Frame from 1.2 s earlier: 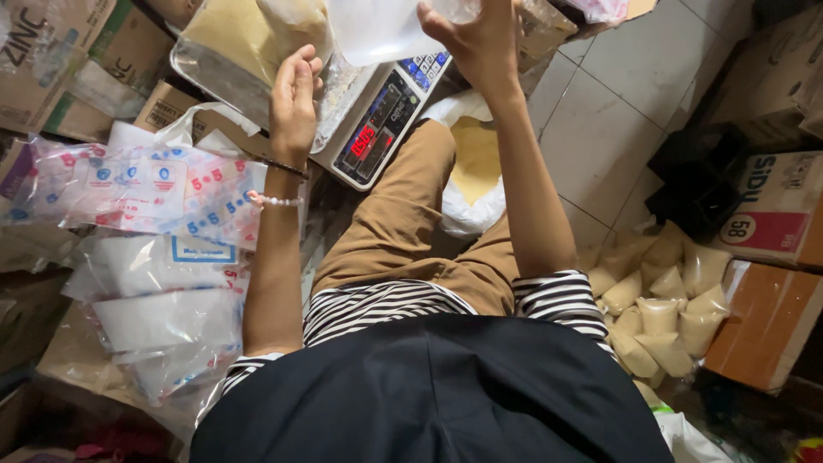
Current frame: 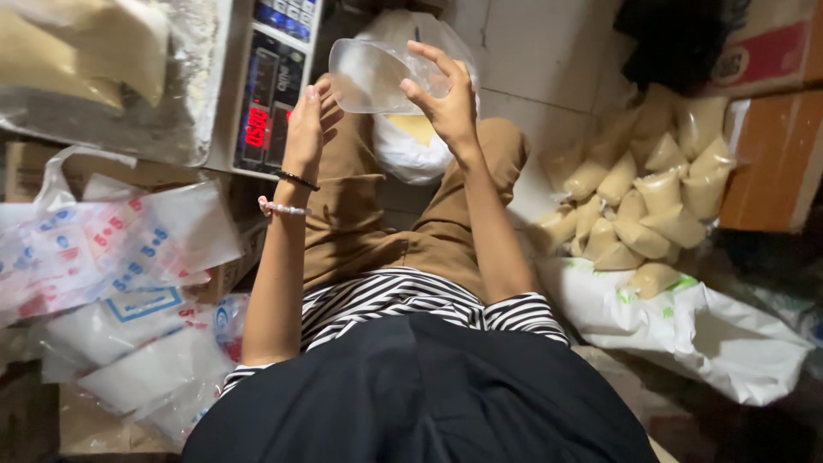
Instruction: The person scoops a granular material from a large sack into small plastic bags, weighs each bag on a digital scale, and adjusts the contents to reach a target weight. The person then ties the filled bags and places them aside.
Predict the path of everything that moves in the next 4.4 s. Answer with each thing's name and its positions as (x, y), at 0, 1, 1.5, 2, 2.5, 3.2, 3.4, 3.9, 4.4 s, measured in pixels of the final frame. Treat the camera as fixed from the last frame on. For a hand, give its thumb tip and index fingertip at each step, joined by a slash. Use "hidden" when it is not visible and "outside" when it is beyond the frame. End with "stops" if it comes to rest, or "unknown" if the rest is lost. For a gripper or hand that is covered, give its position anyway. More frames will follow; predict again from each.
clear plastic scoop cup: (383, 77) (421, 81) (421, 81) hidden hidden hidden hidden hidden hidden
small clear bag of yellow granules: (113, 45) (113, 45) (113, 45) (113, 45) (113, 45) (113, 45) (113, 45) (134, 38) (129, 29)
left hand: (309, 85)/(326, 80) (429, 93)/(430, 83) (445, 109)/(448, 84) (405, 25)/(427, 0) (395, 70)/(397, 69) (262, 76)/(253, 60) (185, 74)/(184, 63) (91, 38)/(91, 24) (51, 9)/(83, 5)
right hand: (403, 87)/(414, 47) (447, 99)/(450, 91) (489, 93)/(437, 77) (425, 103)/(407, 112) (491, 72)/(427, 43) (311, 61)/(300, 38) (269, 42)/(251, 30) outside outside

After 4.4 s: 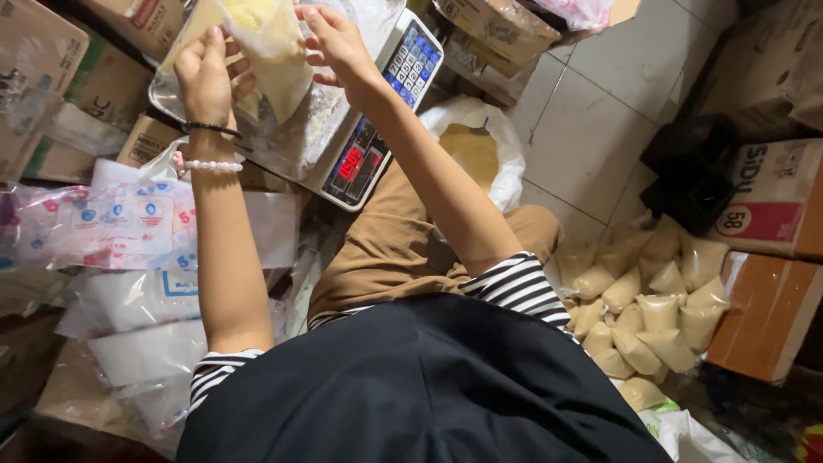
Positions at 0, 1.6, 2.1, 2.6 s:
small clear bag of yellow granules: (273, 54) (291, 54) (282, 53) (289, 54)
left hand: (212, 21)/(233, 23) outside outside outside/(187, 1)
right hand: (302, 3)/(288, 12) outside/(334, 1) unknown

